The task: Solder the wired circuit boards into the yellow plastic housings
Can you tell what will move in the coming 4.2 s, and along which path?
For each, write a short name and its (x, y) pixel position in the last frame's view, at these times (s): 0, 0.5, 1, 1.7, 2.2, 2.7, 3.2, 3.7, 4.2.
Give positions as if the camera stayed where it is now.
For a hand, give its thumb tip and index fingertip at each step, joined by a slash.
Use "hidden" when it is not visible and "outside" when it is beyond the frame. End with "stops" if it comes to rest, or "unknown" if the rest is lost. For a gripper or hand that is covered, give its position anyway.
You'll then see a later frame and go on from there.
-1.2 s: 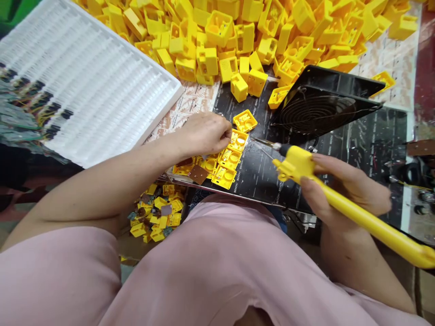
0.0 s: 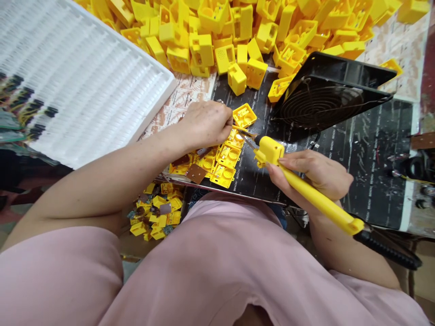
yellow soldering gun: (296, 179) (307, 179) (300, 185) (293, 185) (309, 180) (292, 114) (268, 100) (255, 105) (339, 150)
left hand: (224, 124)/(223, 127) (225, 124)/(230, 127) (221, 134)/(219, 139) (222, 134)/(219, 141) (222, 134)/(220, 138) (219, 126)/(227, 127) (31, 142)/(31, 153) outside (219, 108)/(226, 110)
right hand: (263, 162)/(278, 172) (274, 162)/(284, 151) (260, 173)/(277, 176) (256, 174)/(272, 178) (276, 168)/(285, 167) (263, 116)/(262, 104) (261, 123)/(253, 108) (242, 119)/(237, 112) (292, 152)/(316, 91)

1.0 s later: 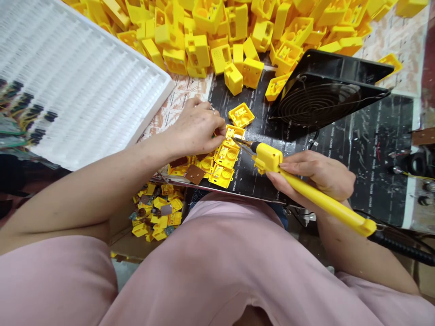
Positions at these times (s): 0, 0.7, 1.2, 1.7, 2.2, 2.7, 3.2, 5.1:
yellow soldering gun: (299, 184) (292, 185) (308, 179) (290, 113) (266, 99) (253, 104) (336, 149) hidden
left hand: (220, 135)/(218, 139) (220, 135)/(218, 141) (220, 134)/(219, 139) (217, 126)/(225, 127) (33, 147)/(33, 157) outside (217, 108)/(224, 110) (224, 100)/(227, 106)
right hand: (259, 172)/(276, 175) (255, 174)/(270, 177) (275, 167)/(284, 166) (261, 115)/(260, 103) (260, 122)/(251, 107) (241, 119)/(236, 112) (290, 151)/(313, 89) unknown

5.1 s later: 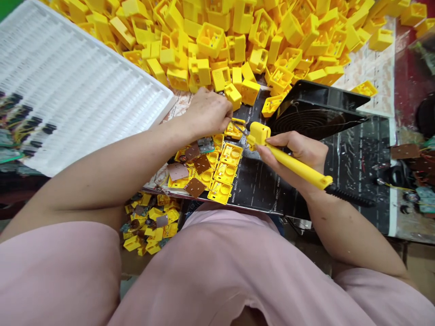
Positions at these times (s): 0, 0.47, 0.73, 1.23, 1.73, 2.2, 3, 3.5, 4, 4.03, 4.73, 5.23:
yellow soldering gun: hidden (293, 157) (295, 158) (303, 160) (304, 160) (306, 161) (305, 161) (303, 162) (297, 165) (298, 165) (286, 161) (311, 166)
wired brown and green circuit board: hidden hidden hidden (210, 124) (188, 130) (188, 130) hidden hidden hidden hidden hidden hidden
left hand: (223, 115)/(225, 120) (225, 116)/(227, 123) (227, 103)/(229, 101) (197, 114)/(205, 114) (221, 116)/(213, 118) (212, 113)/(213, 117) (213, 117)/(213, 122) (216, 120)/(217, 121) (218, 127)/(219, 128) stops

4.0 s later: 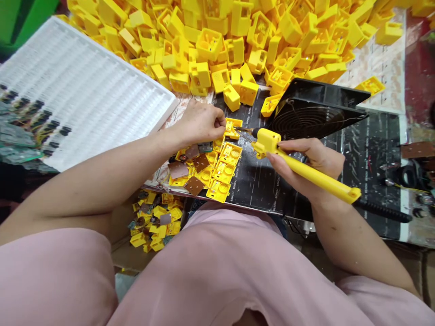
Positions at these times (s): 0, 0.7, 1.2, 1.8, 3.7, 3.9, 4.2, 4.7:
yellow soldering gun: (295, 164) (283, 159) (308, 164) (305, 166) hidden hidden hidden hidden
left hand: (218, 128)/(220, 129) (220, 129)/(221, 129) (221, 129)/(223, 127) (221, 129)/(228, 111) unknown
right hand: (265, 155)/(272, 147) (255, 156)/(261, 154) (273, 152)/(280, 155) (274, 156)/(280, 141) unknown

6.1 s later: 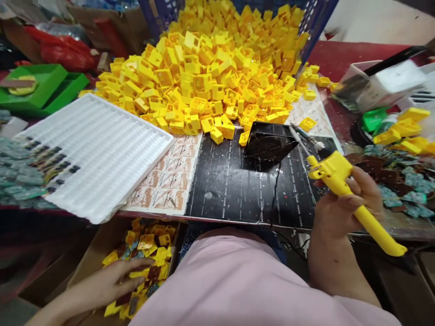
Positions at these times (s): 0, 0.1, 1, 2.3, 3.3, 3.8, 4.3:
yellow soldering gun: (348, 195) (361, 193) (366, 179) (363, 183) (307, 137) (307, 188) (227, 176)
black square fan: (271, 143) (271, 143) (306, 168) (307, 169) (264, 137) (256, 137) (256, 137)
yellow plastic housing: hidden hidden hidden (210, 185) (201, 203) (202, 199) (202, 199)
yellow plastic housing: hidden hidden hidden hidden hidden (171, 184) (176, 197)
yellow plastic housing: hidden hidden hidden hidden (239, 172) (223, 176) hidden
left hand: (136, 285)/(155, 269) (144, 272)/(164, 257) unknown
right hand: (345, 197)/(349, 169) (353, 194)/(370, 168) (320, 177)/(338, 167) (313, 183)/(337, 174) (278, 135)/(292, 129) (284, 182)/(286, 170) (221, 193)/(213, 192)

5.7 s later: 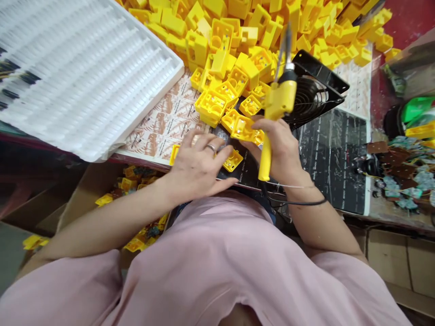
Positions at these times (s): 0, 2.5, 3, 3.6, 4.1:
yellow soldering gun: (275, 118) (318, 139) (308, 151) (302, 155) (264, 189)
wired brown and green circuit board: hidden (126, 84) (160, 149) hidden hidden
yellow plastic housing: (231, 159) (223, 156) stops
yellow plastic housing: (177, 155) (203, 151) stops
yellow plastic housing: (243, 129) (240, 162) (240, 162) (240, 162) hidden
yellow plastic housing: (257, 137) (259, 168) (259, 168) (259, 168) hidden
left hand: (230, 172)/(227, 146) (118, 94)/(124, 81) (166, 152)/(165, 147) (176, 149)/(180, 153) (189, 148)/(186, 156)
right hand: (243, 140)/(245, 128) (341, 147)/(330, 134) (332, 156)/(319, 138) (324, 148)/(302, 139) (240, 179)/(248, 180)

